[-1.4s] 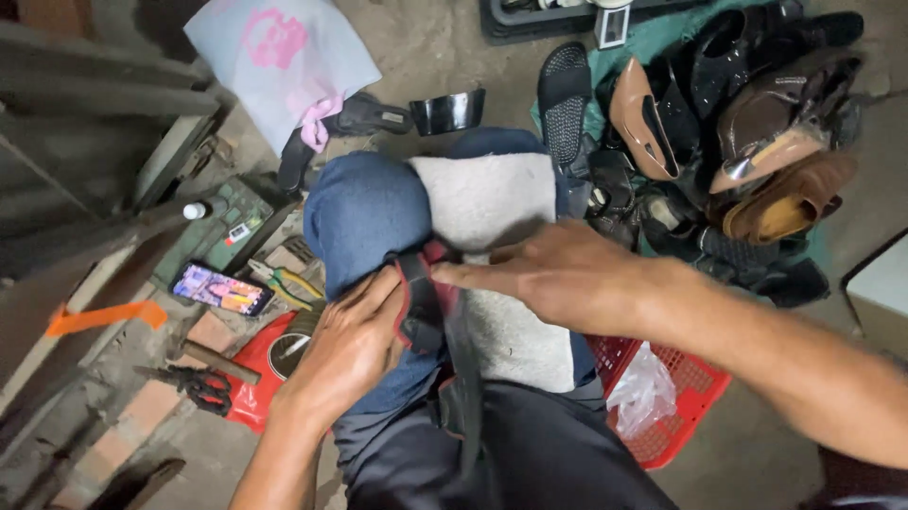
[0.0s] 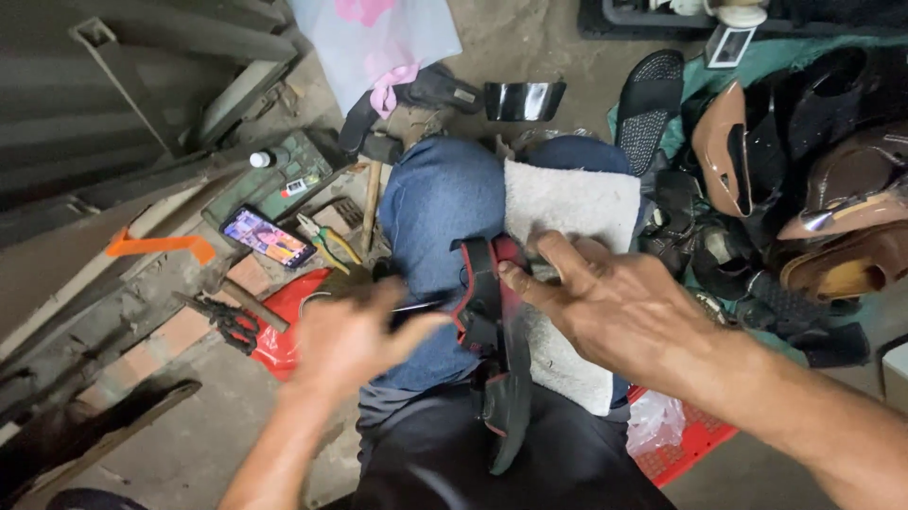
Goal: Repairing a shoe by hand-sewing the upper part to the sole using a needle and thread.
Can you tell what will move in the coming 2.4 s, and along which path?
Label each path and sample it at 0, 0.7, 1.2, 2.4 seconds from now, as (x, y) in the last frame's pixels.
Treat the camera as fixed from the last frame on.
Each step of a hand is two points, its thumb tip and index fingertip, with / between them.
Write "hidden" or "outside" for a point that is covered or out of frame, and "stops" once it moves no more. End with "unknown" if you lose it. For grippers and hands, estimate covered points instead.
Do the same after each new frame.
black and red sandal: (499, 340) (505, 348) (502, 351) (572, 325)
sewing awl needle: (417, 306) (402, 309) (388, 318) (454, 323)
left hand: (446, 327)/(394, 287) (428, 313)/(411, 331) (421, 311)/(427, 296) (490, 323)/(480, 344)
right hand: (600, 291)/(511, 265) (577, 339)/(545, 322) outside (674, 397)/(652, 387)

